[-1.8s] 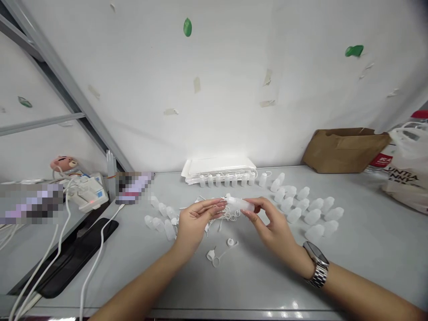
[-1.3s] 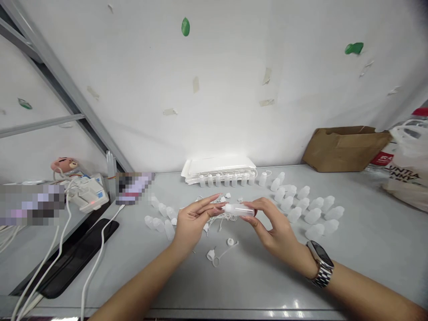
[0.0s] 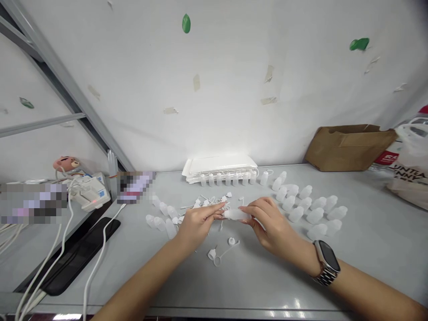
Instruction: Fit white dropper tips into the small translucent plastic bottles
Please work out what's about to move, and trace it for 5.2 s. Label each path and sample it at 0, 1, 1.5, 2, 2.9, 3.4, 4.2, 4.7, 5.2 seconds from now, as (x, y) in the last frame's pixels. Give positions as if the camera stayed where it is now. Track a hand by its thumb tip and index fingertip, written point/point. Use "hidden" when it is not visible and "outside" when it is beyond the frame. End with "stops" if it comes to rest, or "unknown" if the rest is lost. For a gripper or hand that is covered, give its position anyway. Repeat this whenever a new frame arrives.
small translucent plastic bottle: (236, 214) (241, 181) hidden hidden (183, 188) hidden hidden (190, 180) (200, 179)
left hand: (213, 214)/(227, 203) (218, 214)/(216, 214) (216, 213)/(214, 213) (217, 215)/(214, 214) (222, 223)/(221, 227) (218, 226)/(221, 224) (219, 223)/(223, 220) (199, 187)/(194, 178) (204, 181)/(198, 178)
right hand: (249, 216)/(240, 212) (240, 181)/(244, 186) (187, 175)/(190, 173) (192, 178)/(195, 175) (199, 184)/(197, 184) (179, 190)/(177, 184) unknown

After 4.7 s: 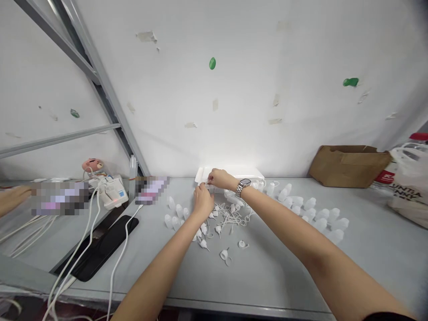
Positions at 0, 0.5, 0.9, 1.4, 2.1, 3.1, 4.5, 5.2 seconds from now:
small translucent plastic bottle: (204, 186) (213, 186) (212, 186) (208, 187) hidden hidden hidden hidden
left hand: (211, 193)/(207, 184) (216, 188)/(210, 185) (217, 186)/(213, 189) (212, 189)/(210, 190) (211, 192)/(211, 190) (212, 190)/(210, 193) (215, 190)/(212, 192) (215, 193)/(209, 188)
right hand: (209, 182)/(208, 177) (244, 185)/(239, 188) (226, 191)/(227, 189) (220, 195)/(221, 191) (213, 186)/(213, 182) (229, 195)/(227, 191) (220, 181)/(221, 182) (238, 205)/(238, 203)

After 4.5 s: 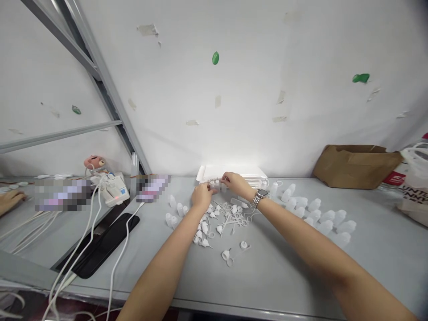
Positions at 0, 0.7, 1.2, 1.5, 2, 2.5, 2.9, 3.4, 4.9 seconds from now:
right hand: (222, 180)/(223, 181) (239, 204)/(240, 202) (235, 183)/(236, 182) (235, 186)/(236, 182) (236, 180)/(232, 176) (232, 178)/(230, 174) (247, 200)/(248, 199) (244, 191)/(244, 190) (250, 193)/(250, 189)

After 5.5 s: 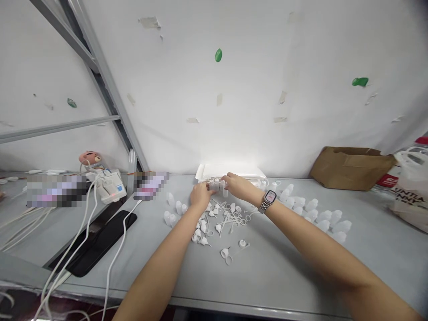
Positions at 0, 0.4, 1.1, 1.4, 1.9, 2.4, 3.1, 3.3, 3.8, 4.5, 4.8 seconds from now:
small translucent plastic bottle: (224, 187) (234, 196) (234, 196) (234, 196) (234, 196) (239, 199) (255, 193) (251, 185) stops
left hand: (216, 190)/(211, 188) (216, 191)/(211, 189) (215, 190)/(209, 186) (215, 191)/(209, 186) (216, 191)/(210, 186) (215, 190)/(210, 187) (215, 191)/(210, 187) (215, 191)/(210, 187) (209, 191)/(209, 185) (205, 190)/(207, 185) (210, 186)/(210, 182)
right hand: (226, 186)/(223, 182) (243, 172)/(241, 168) (254, 191)/(254, 191) (251, 189)/(252, 192) (243, 187)/(244, 188) (248, 204)/(249, 206) (259, 185)/(261, 188) (254, 179)/(257, 180) (249, 175)/(251, 176) (290, 201)/(296, 199) (283, 202)/(286, 203)

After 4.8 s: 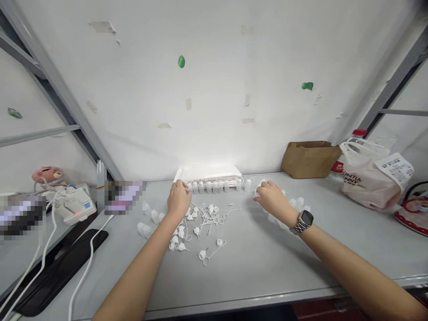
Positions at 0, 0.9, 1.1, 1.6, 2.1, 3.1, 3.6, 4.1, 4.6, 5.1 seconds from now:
small translucent plastic bottle: (259, 195) (233, 212) (232, 212) (226, 217) (226, 218) (229, 214) stops
white tethered cap ring: hidden (203, 211) (204, 205) (211, 209) (208, 207) (215, 204) (215, 204) (218, 202) (215, 202) (218, 199)
left hand: (188, 190)/(187, 186) (202, 211)/(202, 213) (205, 202)/(203, 205) (216, 207)/(212, 209) (214, 204)/(211, 208) (217, 206)/(222, 205) (219, 205)/(224, 208) (221, 207)/(225, 206) (218, 203)/(222, 203) (221, 202)/(230, 215)
right hand: (256, 196)/(259, 197) (231, 215)/(237, 220) (229, 216)/(231, 220) (224, 223)/(224, 228) (225, 223)/(223, 222) (227, 219)/(224, 216) (229, 221)/(226, 215) (228, 220)/(224, 215) (221, 216)/(222, 219) (230, 213)/(231, 226)

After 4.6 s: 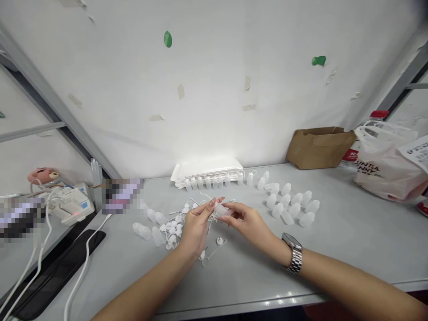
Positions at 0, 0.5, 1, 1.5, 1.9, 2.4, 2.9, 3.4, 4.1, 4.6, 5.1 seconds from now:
small translucent plastic bottle: (223, 210) (224, 214) (223, 209) (225, 214) (222, 212) (222, 214) (224, 213) (222, 213) (222, 214) (222, 216) (228, 202)
white tethered cap ring: (212, 200) (214, 198) (213, 199) (216, 204) (209, 199) (209, 199) (213, 203) (209, 199) (209, 198) (212, 196) (219, 190)
left hand: (215, 202)/(220, 201) (218, 201)/(228, 214) (213, 198)/(221, 201) (219, 206)/(227, 207) (216, 202)/(221, 204) (216, 201)/(226, 207) (222, 206)/(228, 211) (216, 201)/(224, 205) (217, 202)/(225, 209) (217, 201)/(227, 203) (187, 209)/(187, 206)
right hand: (219, 216)/(221, 218) (228, 213)/(229, 227) (221, 212)/(224, 224) (222, 215)/(230, 232) (221, 217)/(221, 221) (224, 213)/(229, 230) (222, 215)/(231, 231) (226, 211)/(220, 220) (224, 217)/(227, 233) (227, 216)/(221, 228) (233, 204)/(227, 209)

